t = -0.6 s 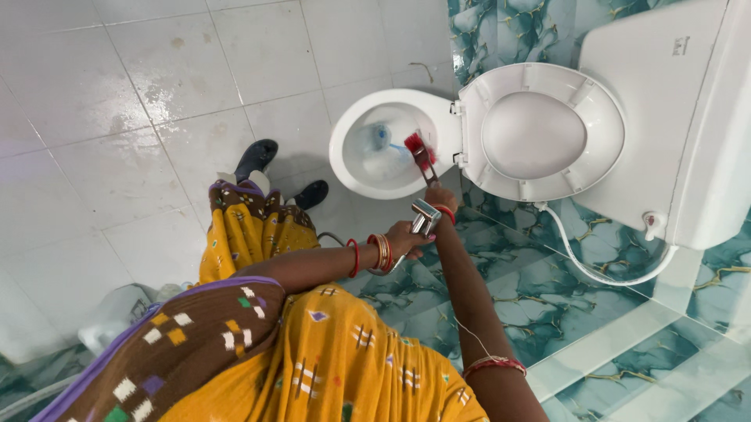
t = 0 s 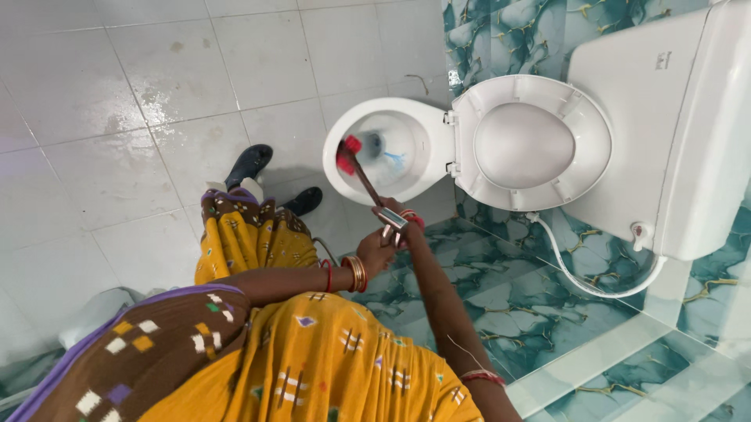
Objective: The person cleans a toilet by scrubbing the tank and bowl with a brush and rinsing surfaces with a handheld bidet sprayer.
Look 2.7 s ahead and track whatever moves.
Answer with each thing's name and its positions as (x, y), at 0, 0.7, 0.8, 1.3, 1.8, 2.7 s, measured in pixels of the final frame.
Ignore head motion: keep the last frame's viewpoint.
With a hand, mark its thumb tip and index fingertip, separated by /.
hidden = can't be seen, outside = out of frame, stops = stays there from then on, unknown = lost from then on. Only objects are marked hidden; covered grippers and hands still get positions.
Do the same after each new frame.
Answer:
red toilet brush: (360, 175) (388, 150) (382, 153) (377, 174) (408, 150) (370, 172)
chrome handheld bidet sprayer: (391, 225) (418, 208) (416, 215) (413, 231) (400, 213) (428, 219)
left hand: (407, 241)/(401, 237) (432, 227)/(425, 223) (429, 233)/(422, 229) (422, 250)/(414, 250) (413, 229)/(404, 229) (437, 237)/(430, 236)
right hand: (373, 211)/(378, 211) (407, 169)/(405, 176) (402, 176)/(399, 178) (388, 196)/(384, 199) (396, 167)/(390, 165) (404, 211)/(394, 210)

